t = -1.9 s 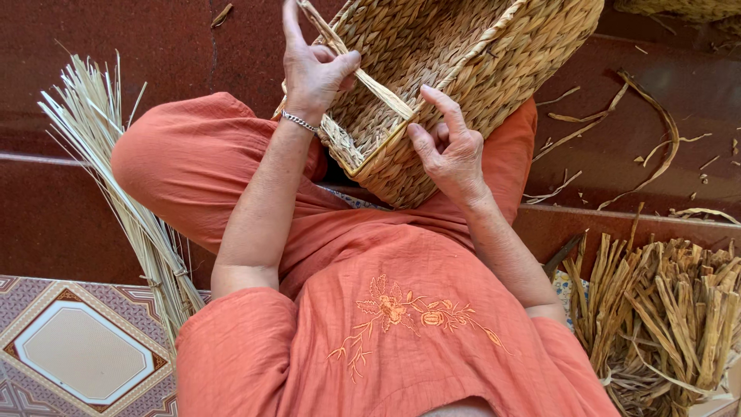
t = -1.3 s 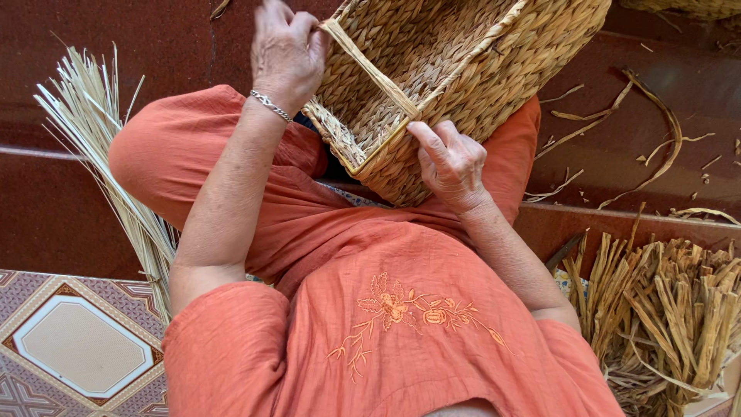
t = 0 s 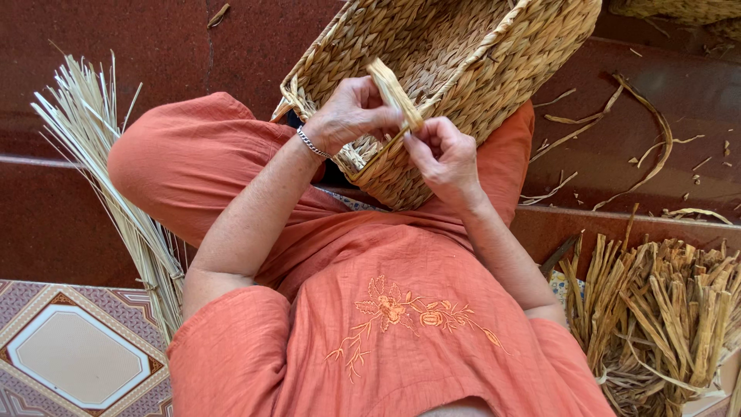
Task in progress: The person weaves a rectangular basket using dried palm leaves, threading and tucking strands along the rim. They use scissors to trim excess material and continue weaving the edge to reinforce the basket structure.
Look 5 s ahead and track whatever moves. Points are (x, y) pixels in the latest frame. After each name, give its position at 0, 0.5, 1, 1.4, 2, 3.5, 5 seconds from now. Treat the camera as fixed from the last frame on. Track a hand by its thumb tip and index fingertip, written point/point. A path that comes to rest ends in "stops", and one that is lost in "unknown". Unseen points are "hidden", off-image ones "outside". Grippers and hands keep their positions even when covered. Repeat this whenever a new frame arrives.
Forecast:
rectangular woven basket: (447, 72) (445, 73) (445, 84) (447, 78) (449, 51) (459, 59) (502, 34)
dried palm leaf strand: (382, 74) (441, 183) (445, 200) (419, 173) (443, 155) (495, 72) (476, 47)
dark metal scissors: (558, 257) (558, 257) (558, 257) (558, 257) (558, 257) (521, 281) (532, 142)
left hand: (400, 114)/(401, 105) (400, 121)/(407, 115) (420, 134)/(411, 123) (418, 124)/(403, 131) (414, 87)/(402, 102) (478, 103)/(478, 99) (473, 79)/(479, 79)
right hand: (408, 140)/(415, 139) (475, 234)/(484, 234) (418, 167)/(417, 178) (416, 181)/(418, 196) (463, 191)/(459, 188) (501, 292)/(510, 295) (473, 177)/(520, 126)

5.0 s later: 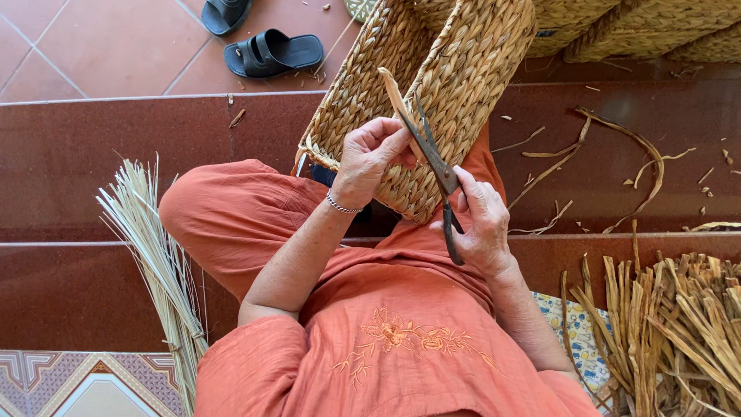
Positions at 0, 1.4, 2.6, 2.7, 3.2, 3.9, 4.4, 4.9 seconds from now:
dried palm leaf strand: (399, 107) (413, 116) (412, 117) (411, 116) (363, 79) (316, 106) (343, 99) (348, 113)
dark metal scissors: (442, 176) (446, 184) (447, 189) (448, 188) (528, 164) (522, 174) (518, 170) (518, 170)
left hand: (403, 133)/(412, 132) (414, 143)/(420, 145) (413, 146)/(418, 147) (413, 145)/(416, 146) (368, 106)/(362, 92) (281, 91)/(279, 84) (343, 108)/(348, 109) (379, 136)/(383, 124)
right hand: (425, 222)/(459, 167) (430, 227)/(461, 178) (433, 229)/(461, 183) (434, 228)/(463, 184) (509, 169)/(528, 158) (500, 182)/(529, 162) (439, 137)/(441, 139) (399, 139)/(411, 137)

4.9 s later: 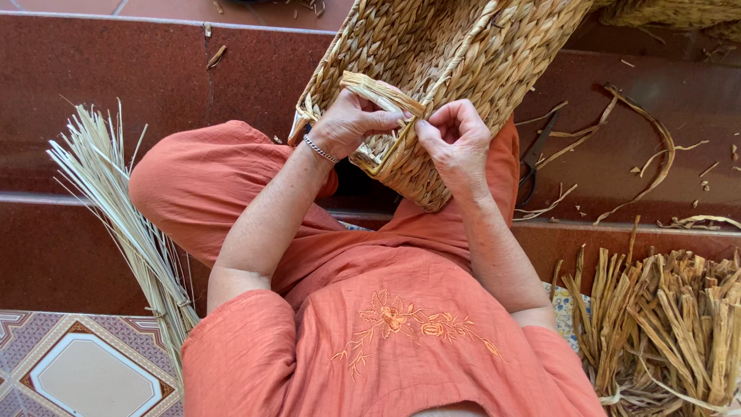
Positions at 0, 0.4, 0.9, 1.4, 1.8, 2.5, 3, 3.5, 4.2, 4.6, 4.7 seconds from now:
rectangular woven basket: (438, 72) (438, 75) (437, 75) (437, 78) (439, 85) (434, 81) (436, 80) (438, 87) stops
dried palm leaf strand: (365, 85) (380, 70) (381, 72) (442, 152) (441, 167) (438, 193) (344, 86) (358, 87) (372, 102) (378, 100) (380, 99)
left hand: (398, 117)/(403, 102) (407, 116)/(405, 103) (408, 117)/(406, 109) (407, 137)/(408, 102) (409, 134)/(411, 122) (408, 144)/(408, 121) (369, 98)/(375, 85) (349, 93)/(340, 61) (391, 129)/(396, 122) (399, 135)/(404, 124) (402, 136)/(406, 125)
right hand: (421, 123)/(435, 123) (419, 123)/(430, 124) (421, 125)/(427, 123) (484, 192)/(487, 193) (461, 206)/(466, 180) (420, 171)/(426, 177) (423, 125)/(424, 93) (415, 144)/(426, 98) (417, 144)/(429, 98) (415, 143)/(435, 98) (416, 142)/(439, 102)

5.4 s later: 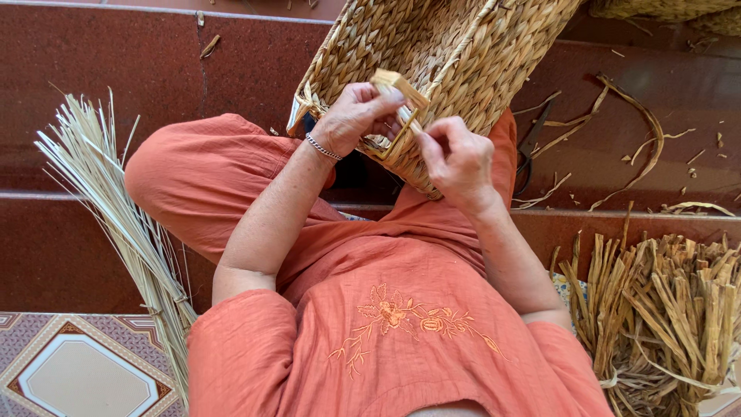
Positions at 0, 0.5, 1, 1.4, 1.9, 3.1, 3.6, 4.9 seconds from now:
dried palm leaf strand: (394, 83) (442, 166) (446, 184) (438, 193) (337, 91) (390, 108) (392, 112) (431, 173)
left hand: (400, 98)/(403, 106) (408, 122)/(409, 107) (411, 132)/(408, 116) (414, 126)/(406, 125) (398, 112)/(403, 121) (390, 112)/(397, 99) (406, 125)/(406, 112) (400, 143)/(408, 125)
right hand: (421, 132)/(431, 136) (469, 201)/(472, 198) (431, 162)/(441, 175) (429, 174)/(433, 187) (422, 123)/(415, 104) (417, 134)/(416, 99) (418, 133)/(417, 95) (453, 218)/(459, 219)

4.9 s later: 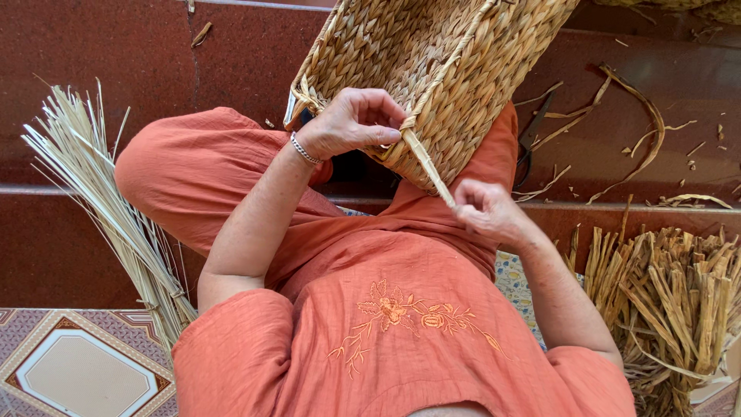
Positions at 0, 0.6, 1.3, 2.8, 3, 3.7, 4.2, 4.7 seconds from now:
rectangular woven basket: (431, 67) (434, 69) (454, 25) (426, 77) (424, 77) (421, 74) stops
dried palm leaf strand: (428, 166) (427, 160) (349, 132) (382, 121) (384, 121) (386, 119) (384, 119) (407, 118)
left hand: (397, 135)/(405, 117) (405, 133)/(403, 121) (384, 122)/(381, 96) (385, 133)/(385, 115) (388, 134)/(386, 114) (387, 134)/(393, 107) (386, 131)/(392, 104) (387, 119)/(394, 108)
right hand: (450, 210)/(456, 211) (425, 168)/(437, 182) (388, 169)/(403, 168) (403, 147)/(413, 97) (404, 148)/(426, 106) (399, 148)/(401, 136) (388, 145)/(394, 143) (411, 143)/(410, 145)

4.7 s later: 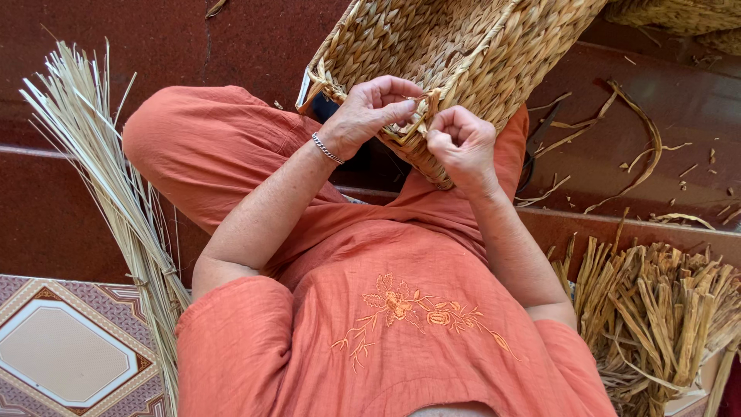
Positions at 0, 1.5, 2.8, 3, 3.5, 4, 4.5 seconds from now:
dried palm leaf strand: (432, 107) (422, 163) (387, 113) (389, 113) (396, 121) (404, 122) (402, 123)
left hand: (413, 106)/(420, 95) (415, 135)/(410, 127) (366, 96)/(373, 91) (366, 100)/(380, 95) (395, 131)/(403, 115) (407, 129)/(407, 117) (401, 130)/(410, 117)
right hand: (433, 132)/(432, 134) (419, 178)/(435, 194) (416, 138)/(431, 112) (413, 141)/(418, 132) (402, 156)/(415, 135) (412, 147)/(419, 133) (408, 148)/(417, 131)

